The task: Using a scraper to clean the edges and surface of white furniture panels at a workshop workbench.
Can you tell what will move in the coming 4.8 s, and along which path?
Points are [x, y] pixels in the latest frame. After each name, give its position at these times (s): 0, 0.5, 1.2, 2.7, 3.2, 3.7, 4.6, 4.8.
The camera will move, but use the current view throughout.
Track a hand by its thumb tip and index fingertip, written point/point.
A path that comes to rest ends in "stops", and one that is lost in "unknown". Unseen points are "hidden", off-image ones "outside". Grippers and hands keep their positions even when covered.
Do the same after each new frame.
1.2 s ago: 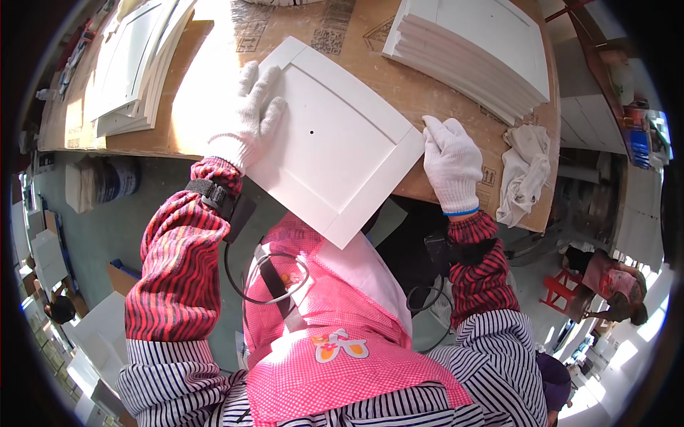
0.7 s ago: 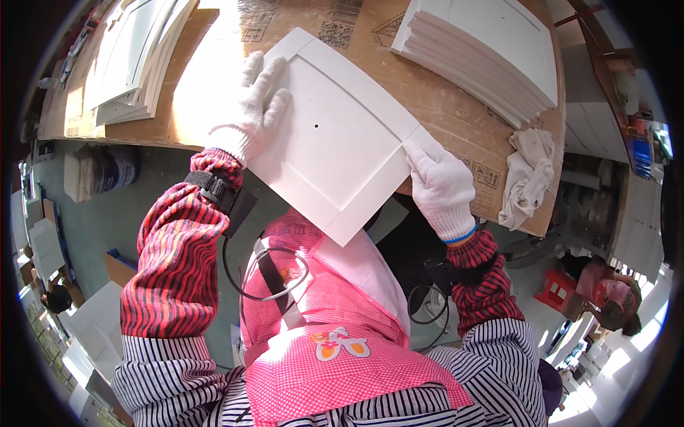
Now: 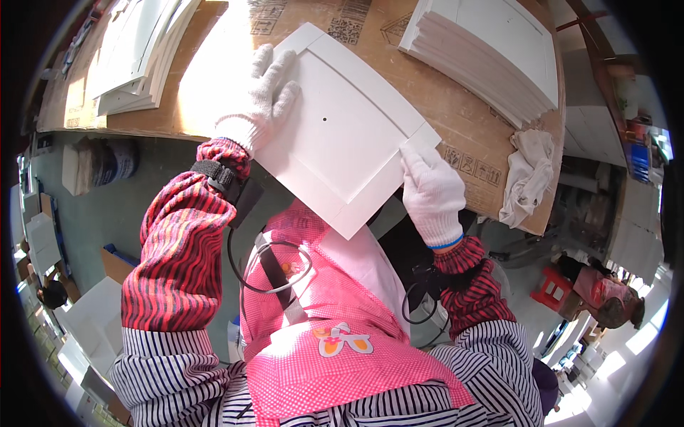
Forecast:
small metal scraper with black handle: [404, 156] [433, 137] [418, 147] [444, 139] [442, 136] [432, 138] [426, 138] [429, 132]
right hand: [400, 171]/[396, 152] [433, 140]/[432, 129] [419, 155]/[416, 140] [438, 137]/[436, 126] [436, 135]/[434, 124] [435, 138]/[430, 130] [428, 144]/[424, 128] [429, 143]/[424, 122]

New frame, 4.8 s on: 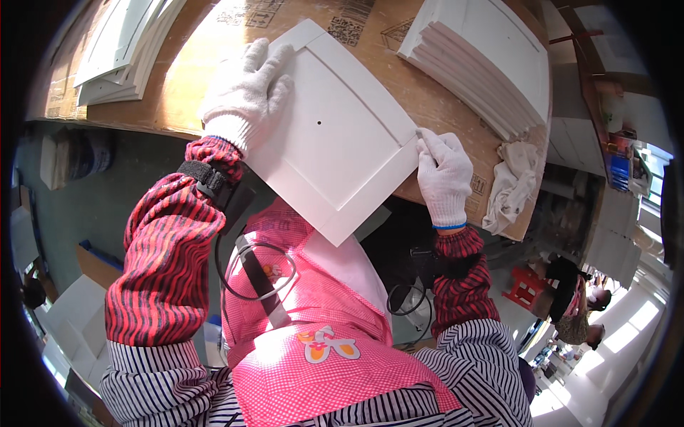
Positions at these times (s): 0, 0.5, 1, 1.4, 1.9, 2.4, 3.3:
small metal scraper with black handle: [421, 140] [418, 143] [421, 142] [393, 152] [399, 149] [411, 210] [402, 240]
left hand: [280, 77]/[283, 46] [281, 76]/[284, 44] [281, 77]/[285, 46] [280, 79]/[285, 46] [283, 78]/[287, 44] [343, 141]/[325, 120] [308, 190]/[313, 190]
right hand: [421, 151]/[417, 130] [422, 148]/[418, 130] [424, 148]/[421, 130] [401, 159]/[394, 142] [404, 155]/[402, 140] [416, 182]/[400, 171] [405, 223]/[406, 193]

